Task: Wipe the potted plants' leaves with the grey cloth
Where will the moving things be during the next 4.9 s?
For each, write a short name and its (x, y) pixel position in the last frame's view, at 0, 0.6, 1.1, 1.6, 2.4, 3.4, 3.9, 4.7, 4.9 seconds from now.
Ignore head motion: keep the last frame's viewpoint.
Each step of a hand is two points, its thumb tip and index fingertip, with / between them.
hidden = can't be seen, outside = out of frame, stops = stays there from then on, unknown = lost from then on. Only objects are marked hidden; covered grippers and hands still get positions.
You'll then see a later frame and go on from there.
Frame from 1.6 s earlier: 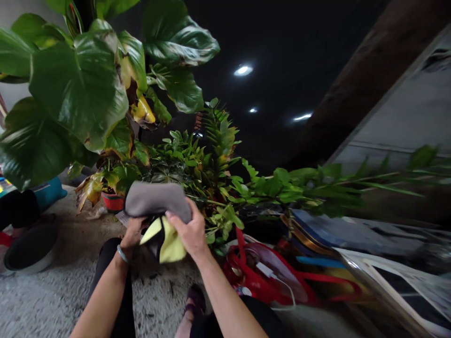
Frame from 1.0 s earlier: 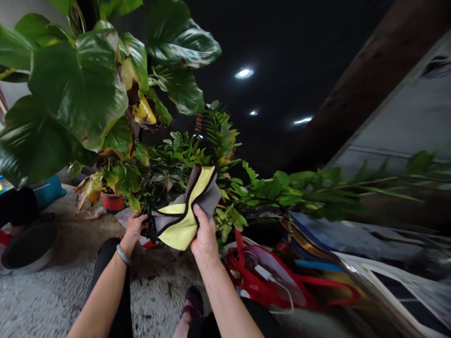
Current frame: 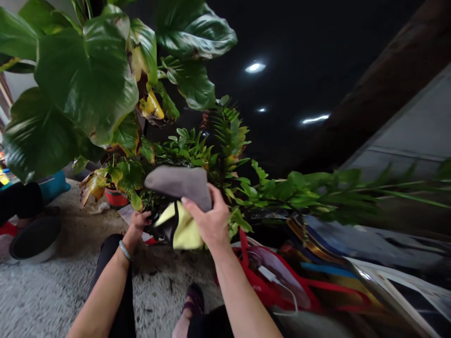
grey and yellow cloth: (180, 202) (186, 205) (191, 216) (170, 258) (166, 251) (169, 245) (170, 239) (172, 175) (178, 223)
right hand: (180, 200)/(194, 187) (186, 207)/(200, 193) (197, 213)/(209, 203) (176, 247)/(180, 238) (173, 290)/(171, 268) (194, 215)/(189, 216) (192, 214)/(186, 211) (190, 221)/(187, 224) (192, 222)/(188, 224)

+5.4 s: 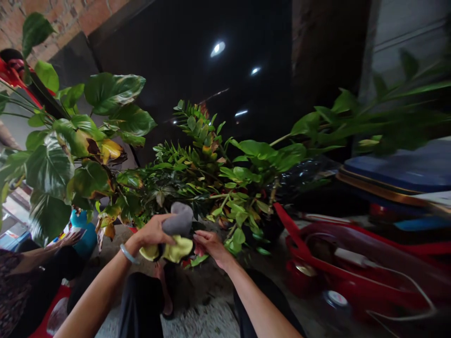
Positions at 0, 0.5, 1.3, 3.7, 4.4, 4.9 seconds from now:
grey and yellow cloth: (175, 233) (172, 239) (132, 217) (186, 237) (144, 216) (138, 209)
left hand: (177, 239)/(181, 215) (172, 246)/(178, 223) (140, 225)/(134, 208) (187, 245)/(190, 220) (147, 227)/(144, 208) (142, 220)/(138, 206)

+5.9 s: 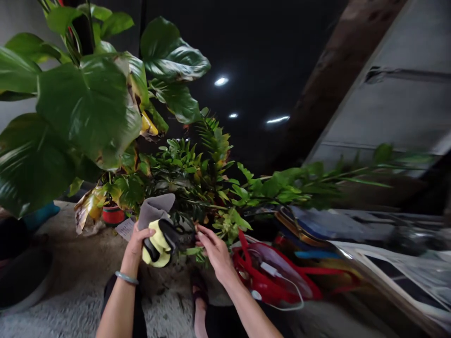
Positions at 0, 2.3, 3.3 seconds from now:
grey and yellow cloth: (158, 230) (187, 199) (211, 219)
right hand: (195, 234)/(193, 229) (181, 212)/(191, 203) (218, 213)/(227, 209)

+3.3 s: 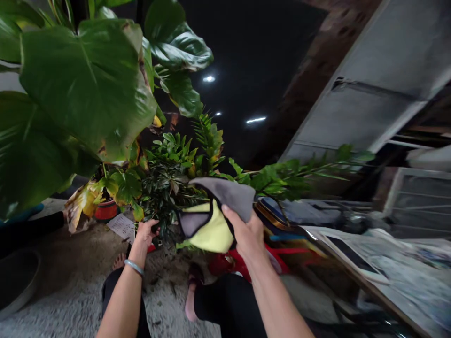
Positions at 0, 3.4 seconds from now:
grey and yellow cloth: (211, 212) (178, 193)
right hand: (220, 206)/(225, 201) (181, 202)/(190, 189)

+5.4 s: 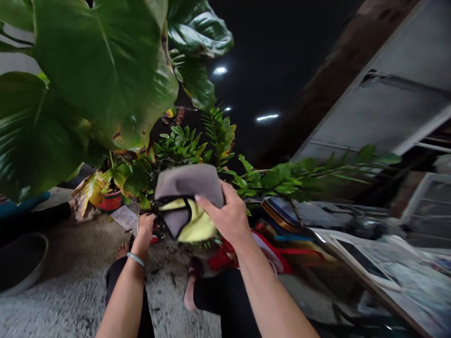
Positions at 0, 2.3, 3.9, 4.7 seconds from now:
grey and yellow cloth: (187, 200) (175, 200) (191, 264) (191, 228)
right hand: (194, 198)/(200, 182) (179, 211)/(183, 195) (197, 250)/(192, 235) (190, 224)/(194, 216)

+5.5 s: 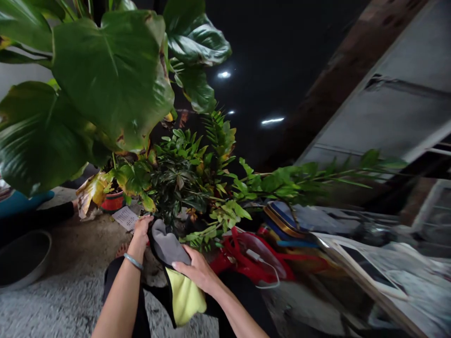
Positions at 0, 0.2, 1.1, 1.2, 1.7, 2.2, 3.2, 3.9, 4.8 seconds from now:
grey and yellow cloth: (176, 269) (181, 263) (183, 253) (183, 257) (197, 240) (192, 239) (182, 237) (185, 265) (208, 248)
left hand: (153, 217)/(150, 218) (153, 218)/(151, 219) (192, 255)/(183, 235) (188, 262)/(180, 239) (202, 246)/(194, 224) unknown
right hand: (176, 264)/(174, 250) (184, 253)/(185, 244) (200, 250)/(192, 232) (202, 233)/(195, 224) (208, 206)/(204, 208) (204, 222)/(203, 227) (203, 226)/(198, 230) (199, 228)/(198, 233) unknown

